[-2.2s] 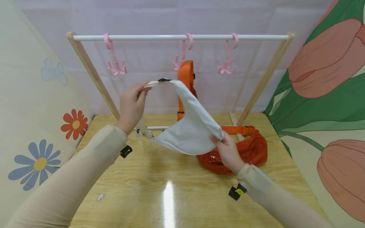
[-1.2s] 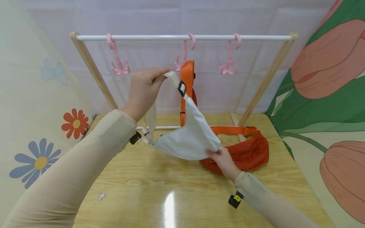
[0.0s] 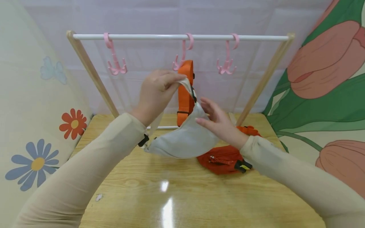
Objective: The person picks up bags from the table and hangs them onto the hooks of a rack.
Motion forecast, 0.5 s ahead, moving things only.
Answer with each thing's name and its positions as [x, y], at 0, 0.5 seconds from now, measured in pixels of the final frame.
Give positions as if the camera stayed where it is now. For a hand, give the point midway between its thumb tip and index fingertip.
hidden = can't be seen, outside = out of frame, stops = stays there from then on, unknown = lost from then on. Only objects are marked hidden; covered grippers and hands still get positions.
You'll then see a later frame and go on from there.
right hand: [201, 108] [195, 90]

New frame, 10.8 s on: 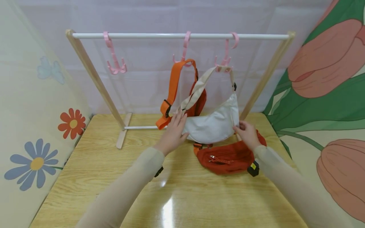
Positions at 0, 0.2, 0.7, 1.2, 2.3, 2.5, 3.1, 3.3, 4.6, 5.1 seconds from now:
orange-red waist bag: [230, 157] [230, 157] [230, 157] [230, 157] [230, 157] [229, 157] [227, 157] [225, 157] [222, 155] [221, 157]

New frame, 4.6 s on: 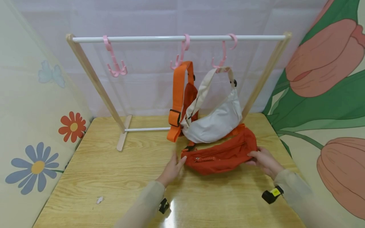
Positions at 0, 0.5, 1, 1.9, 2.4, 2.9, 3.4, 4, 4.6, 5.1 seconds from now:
orange-red waist bag: [222, 156] [220, 157] [219, 159] [217, 157] [217, 150] [216, 148] [222, 142] [228, 144] [226, 147] [224, 149]
left hand: [182, 154] [184, 161] [187, 162] [193, 157] [205, 148] [212, 143] [208, 143] [199, 145] [191, 153] [176, 148]
right hand: [253, 151] [250, 153] [248, 156] [249, 153] [229, 143] [219, 148] [226, 136] [234, 127] [234, 131] [239, 131]

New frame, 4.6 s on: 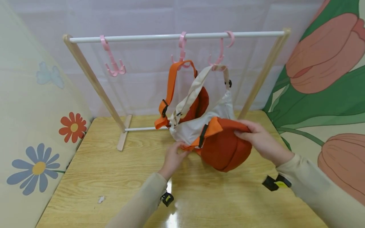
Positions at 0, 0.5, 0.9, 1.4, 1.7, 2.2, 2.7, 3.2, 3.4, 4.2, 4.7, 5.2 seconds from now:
orange-red waist bag: [225, 145] [223, 147] [216, 155] [207, 159] [199, 160] [193, 161] [186, 162] [182, 165] [178, 164] [167, 168] [162, 171] [156, 165]
left hand: [190, 151] [175, 147] [161, 136] [160, 124] [167, 119] [177, 114] [180, 116] [172, 117] [170, 117] [155, 121] [142, 126] [134, 119]
right hand: [233, 129] [238, 129] [238, 136] [232, 144] [228, 152] [222, 157] [213, 144] [191, 134] [188, 132] [177, 124] [171, 127] [170, 121]

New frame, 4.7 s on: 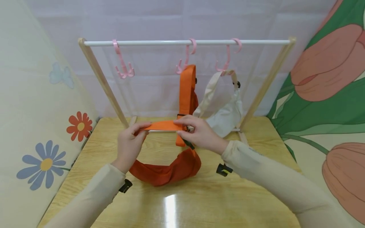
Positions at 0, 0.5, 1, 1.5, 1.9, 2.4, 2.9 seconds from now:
orange-red waist bag: [167, 172] [161, 165] [156, 159] [153, 149] [152, 145] [148, 140] [145, 135]
left hand: [149, 127] [141, 120] [132, 115] [127, 106] [124, 97] [118, 88] [111, 83]
right hand: [177, 129] [176, 123] [172, 116] [167, 106] [164, 97] [160, 86] [159, 77]

